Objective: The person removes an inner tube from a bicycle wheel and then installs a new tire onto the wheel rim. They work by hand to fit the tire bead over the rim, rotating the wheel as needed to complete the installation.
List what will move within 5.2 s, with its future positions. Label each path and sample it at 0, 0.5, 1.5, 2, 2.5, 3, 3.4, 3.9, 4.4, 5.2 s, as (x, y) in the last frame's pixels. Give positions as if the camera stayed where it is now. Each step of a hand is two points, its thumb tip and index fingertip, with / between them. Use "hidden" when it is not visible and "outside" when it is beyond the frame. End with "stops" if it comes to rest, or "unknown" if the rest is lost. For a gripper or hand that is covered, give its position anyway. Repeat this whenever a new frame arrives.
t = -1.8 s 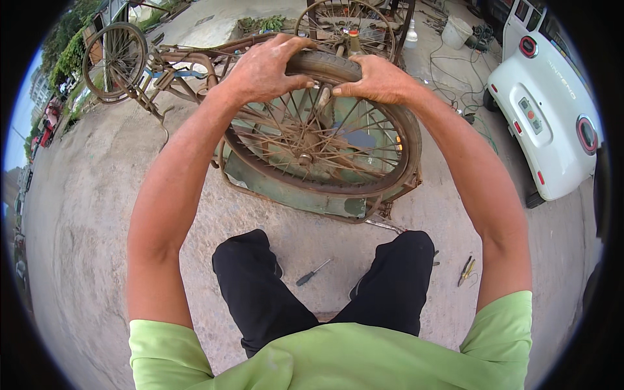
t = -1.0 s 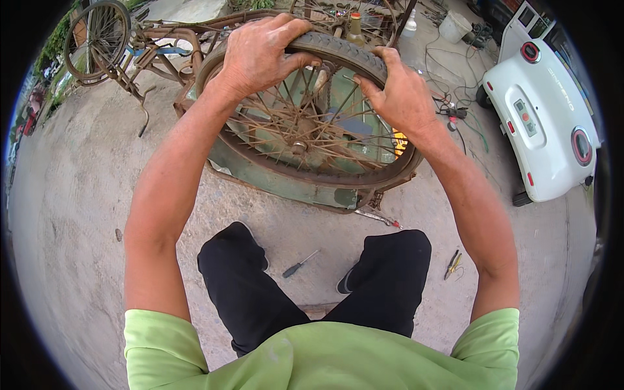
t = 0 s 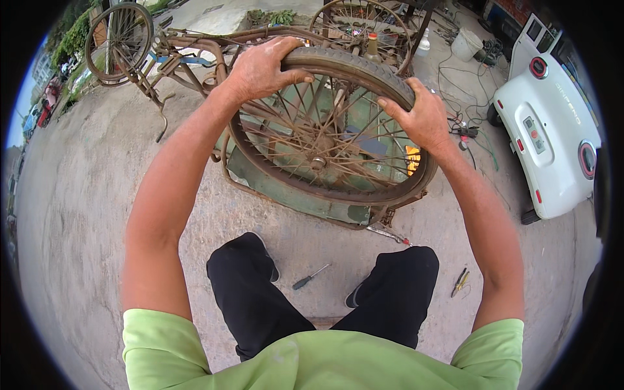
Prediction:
left hand: (310, 79)/(301, 44) (340, 84)/(334, 54) (360, 85)/(355, 57) (379, 93)/(366, 61) (336, 73)/(314, 50) (325, 75)/(308, 49) (307, 66)/(291, 50) (319, 82)/(310, 49) (309, 80)/(298, 54) (300, 79)/(282, 54)
right hand: (377, 101)/(401, 82) (356, 92)/(369, 64) (388, 110)/(407, 91) (408, 142)/(424, 125) (353, 94)/(370, 68) (350, 89)/(367, 66) (352, 89)/(372, 69) (405, 134)/(417, 116) (344, 86)/(360, 62) (401, 129)/(416, 120)

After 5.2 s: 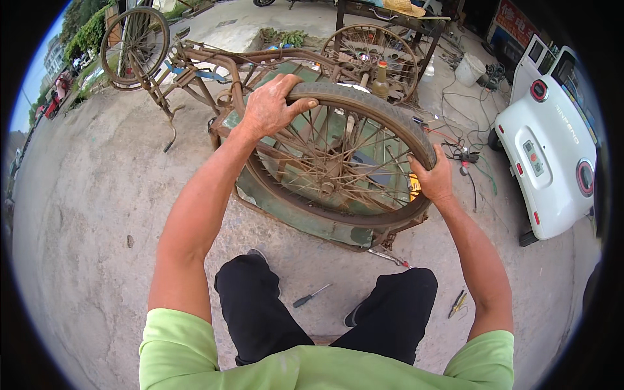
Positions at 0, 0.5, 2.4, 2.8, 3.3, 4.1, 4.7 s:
rusty spoked wheel with tire: (331, 164) (336, 166) (350, 164) (350, 163) (343, 165) (338, 169) (332, 167)
left hand: (319, 107)/(302, 81) (349, 118)/(340, 88) (374, 131)/(363, 96) (378, 133)/(367, 98) (384, 136)/(370, 102) (373, 125)/(348, 91) (299, 84)/(290, 85)
right hand: (408, 158)/(422, 149) (394, 146)/(403, 127) (408, 178)/(422, 170) (406, 180)/(419, 172) (408, 182)/(418, 174) (388, 139)/(403, 124) (403, 142)/(416, 133)

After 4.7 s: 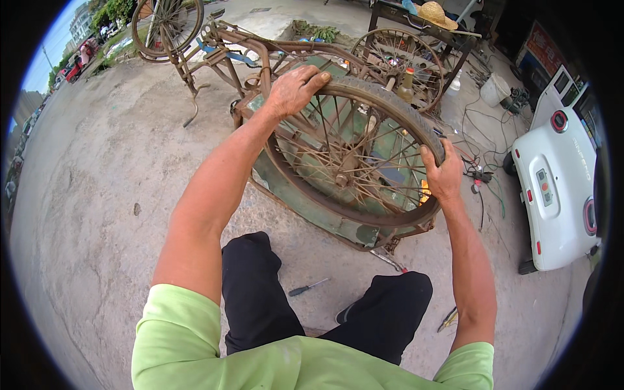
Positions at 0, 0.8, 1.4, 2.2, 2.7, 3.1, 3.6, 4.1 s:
left hand: (328, 76)/(319, 76) (323, 51)/(325, 73) (320, 57)/(306, 78) (348, 106)/(346, 74) (352, 105)/(349, 78) (351, 93)/(347, 72) (354, 113)/(344, 82) (363, 107)/(350, 78)
right hand: (419, 147)/(433, 140) (426, 158)/(437, 155) (425, 161)/(437, 158) (415, 142)/(426, 119) (367, 113)/(392, 97) (382, 119)/(406, 107) (387, 121)/(412, 109) (394, 127)/(418, 114)

